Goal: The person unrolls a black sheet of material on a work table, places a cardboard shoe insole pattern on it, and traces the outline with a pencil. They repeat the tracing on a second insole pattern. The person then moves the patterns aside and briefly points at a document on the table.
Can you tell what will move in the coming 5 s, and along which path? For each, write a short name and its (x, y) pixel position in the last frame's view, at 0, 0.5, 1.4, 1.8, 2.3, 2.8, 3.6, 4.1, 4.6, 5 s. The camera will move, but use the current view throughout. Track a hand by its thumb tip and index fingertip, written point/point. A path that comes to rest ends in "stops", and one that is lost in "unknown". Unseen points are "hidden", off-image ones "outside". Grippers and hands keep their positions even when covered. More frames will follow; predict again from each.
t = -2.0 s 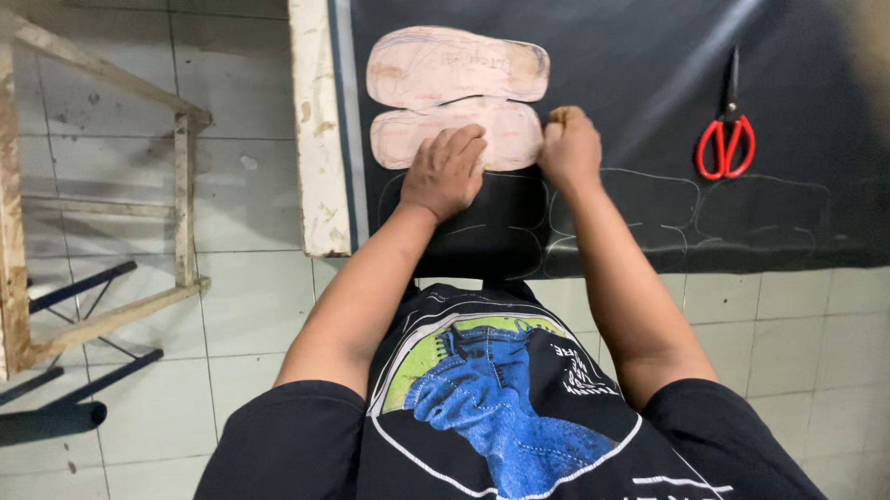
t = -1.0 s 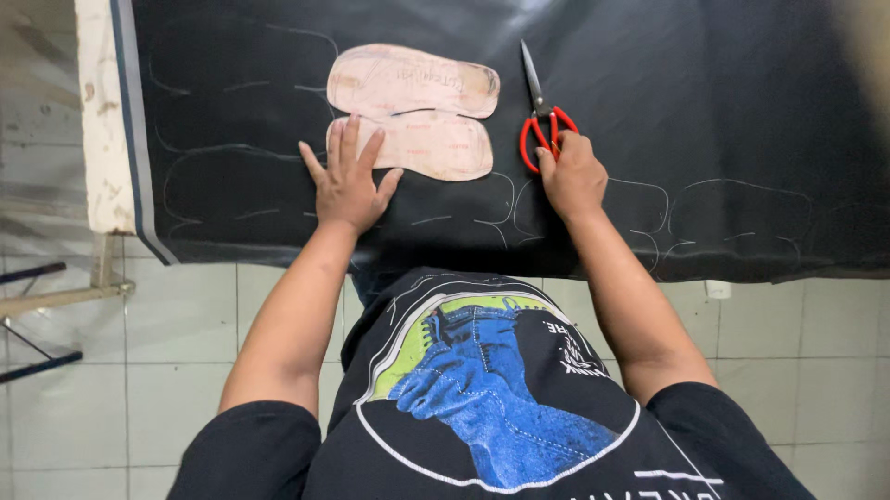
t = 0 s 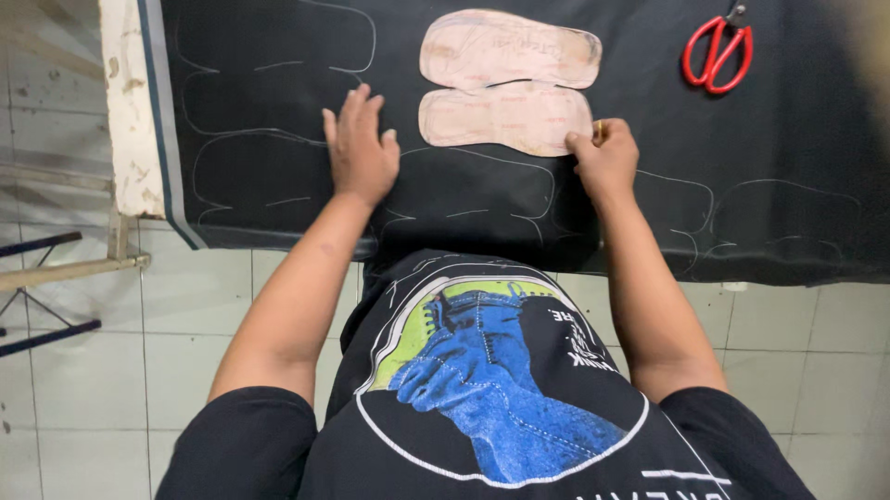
pink double-insole cardboard pattern: (508, 83) (468, 85) (464, 84) (463, 81) (463, 81) (463, 81) (465, 81) (471, 84) stops
thin yellow pencil: (599, 131) (563, 143) (566, 144) (564, 140) (564, 139) (563, 140) (545, 109) (458, 132) (415, 134) (382, 93)
left hand: (394, 137)/(382, 98) (389, 143)/(377, 117) (389, 142)/(378, 121) (388, 141)/(377, 121) (388, 141)/(376, 119) (389, 140)/(378, 120) (489, 160)/(489, 131) (504, 178)/(503, 153) (514, 176)/(522, 153) (506, 179)/(517, 152)
right hand: (569, 136)/(588, 130) (543, 146)/(556, 127) (545, 147)/(555, 121) (545, 144)/(554, 118) (545, 143)/(553, 118) (544, 143)/(553, 117) (533, 114)/(538, 107) (452, 125)/(458, 124) (419, 137)/(418, 133) (384, 91)/(388, 91)

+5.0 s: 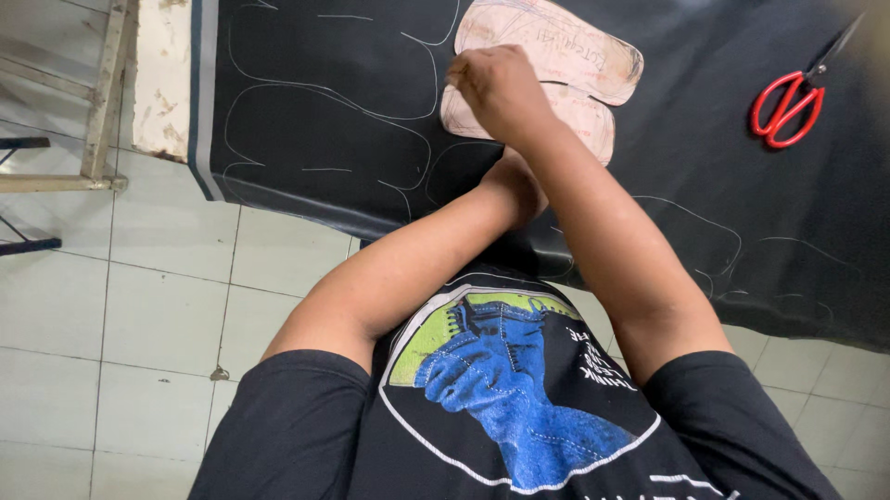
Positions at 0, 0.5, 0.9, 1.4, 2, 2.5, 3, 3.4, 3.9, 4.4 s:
thin yellow pencil: (451, 78) (475, 37) outside (675, 67) (642, 107) (606, 169) (623, 129) (556, 80) (553, 82) (654, 121)
left hand: (546, 190)/(562, 164) (551, 186)/(567, 155) (553, 180)/(556, 159) (547, 185)/(557, 155) (550, 182)/(556, 162) (577, 116)/(563, 136) (563, 134)/(568, 136) (555, 156)/(565, 143) (554, 157)/(563, 143) (533, 165)/(556, 143)
right hand: (453, 77)/(457, 78) (479, 38)/(482, 36) outside (679, 62)/(681, 61) (642, 107)/(645, 107) (600, 166)/(605, 165) (612, 124)/(607, 123) (576, 74)/(571, 75) (571, 73)/(569, 73) (640, 115)/(634, 119)

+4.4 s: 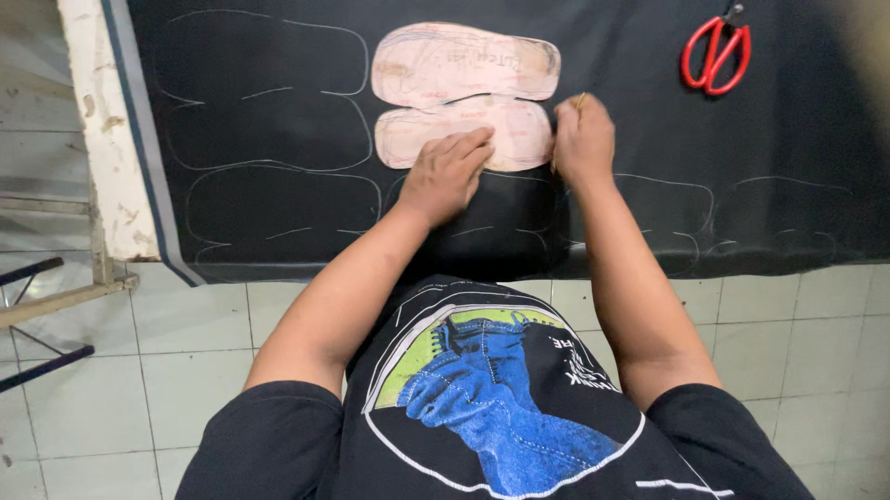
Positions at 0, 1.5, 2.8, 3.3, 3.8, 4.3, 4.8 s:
pink double-insole cardboard pattern: (466, 96) (604, 141) (628, 115) stops
red-handled scissors: (723, 36) (729, 12) (830, 41) stops
thin yellow pencil: (577, 103) (709, 29) (705, 163) (712, 164) stops
left hand: (476, 173)/(490, 149) (522, 201)/(504, 162) (542, 176)/(541, 150) (539, 175)/(527, 153) (542, 175)/(537, 157) stops
right hand: (563, 101)/(559, 106) (691, 43)/(721, 31) (679, 176)/(696, 144) (681, 177)/(696, 151) stops

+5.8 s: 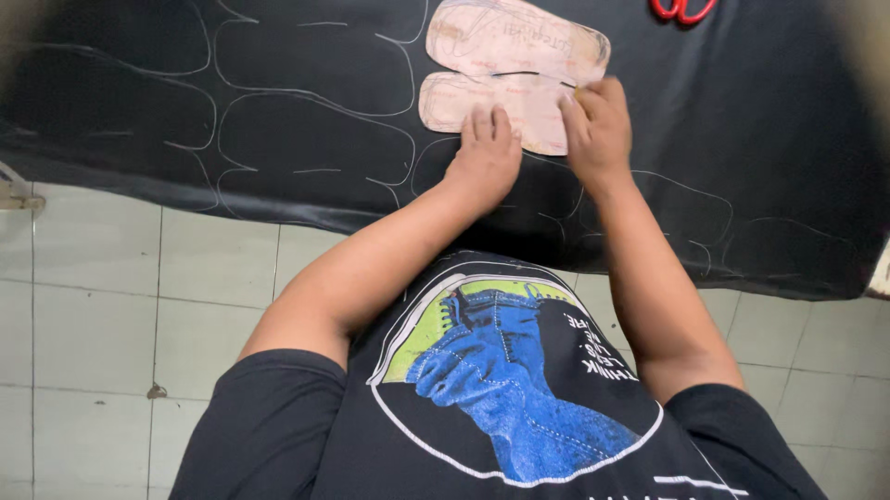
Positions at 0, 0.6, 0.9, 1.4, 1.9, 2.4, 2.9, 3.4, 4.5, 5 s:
pink double-insole cardboard pattern: (510, 75) (521, 80) (524, 81) (523, 84) (524, 87) (518, 87) (518, 84) (520, 84) (531, 82) (529, 83)
thin yellow pencil: (573, 87) (437, 127) (424, 97) (482, 73) (456, 3) (520, 2) outside (573, 22) (621, 107) (585, 158)
left hand: (508, 157)/(512, 128) (518, 164)/(522, 150) (516, 168)/(521, 153) (530, 153)/(520, 126) (514, 165)/(520, 147) (507, 167)/(523, 146) (499, 173)/(523, 143) (497, 177)/(525, 141) (505, 178)/(532, 143) (522, 132)/(518, 131)
right hand: (557, 105)/(562, 106) (435, 118)/(437, 118) (426, 94)/(430, 92) (478, 68)/(482, 70) (452, 5)/(459, 4) outside outside (576, 14)/(577, 15) (614, 107)/(613, 105) (580, 160)/(583, 157)

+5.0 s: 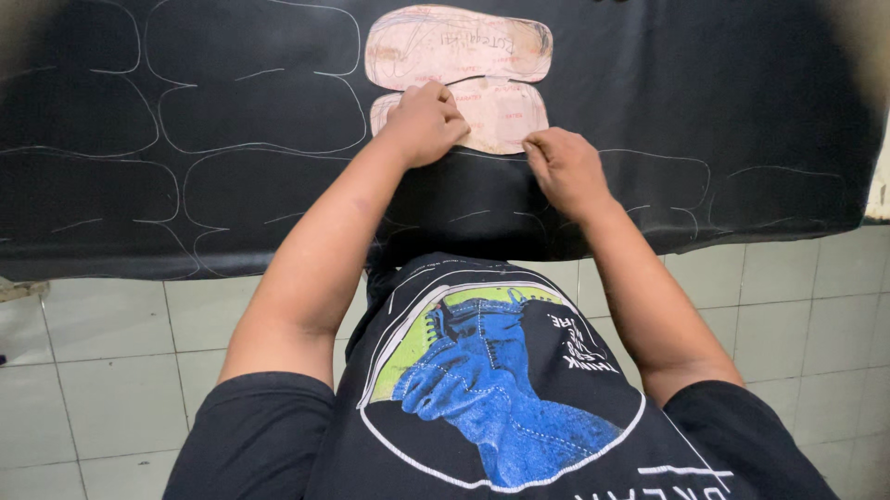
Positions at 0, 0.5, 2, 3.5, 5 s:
pink double-insole cardboard pattern: (459, 78) (458, 81) (460, 81) (625, 96) (637, 87)
thin yellow pencil: (530, 143) (414, 147) (509, 70) (718, 140) (722, 138)
left hand: (463, 128)/(461, 127) (444, 87)/(455, 111) (444, 146)/(452, 130) (447, 137)/(434, 94) (553, 151)/(547, 122)
right hand: (525, 146)/(528, 142) (423, 157)/(411, 147) (504, 66)/(505, 67) (692, 146)/(702, 143) (695, 154)/(711, 122)

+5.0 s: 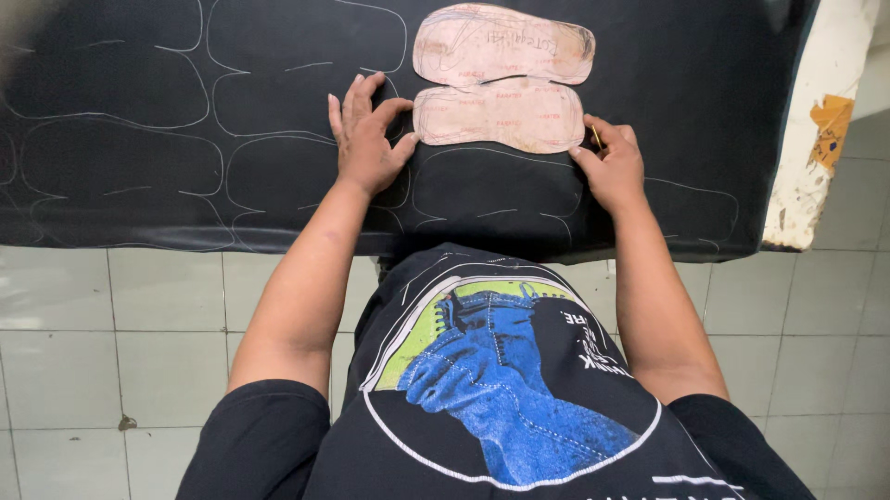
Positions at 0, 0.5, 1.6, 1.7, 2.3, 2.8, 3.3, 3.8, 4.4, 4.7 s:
thin yellow pencil: (597, 136) (599, 136) (596, 134) (597, 134) (598, 139) (597, 138) (592, 137) (560, 92) (447, 129) (409, 106)
left hand: (417, 139)/(408, 109) (417, 139)/(410, 113) (414, 139)/(407, 112) (414, 140)/(403, 109) (417, 140)/(412, 111) (416, 139)/(410, 110) (416, 141)/(419, 113) (506, 164)/(501, 135) (513, 181)/(520, 159) (509, 181)/(514, 163)
right hand: (573, 152)/(587, 121) (574, 150)/(588, 122) (573, 150)/(586, 123) (573, 150)/(587, 124) (574, 152)/(587, 128) (573, 151)/(586, 125) (572, 149)/(584, 125) (544, 106)/(550, 104) (445, 135)/(446, 132) (409, 106)/(413, 104)

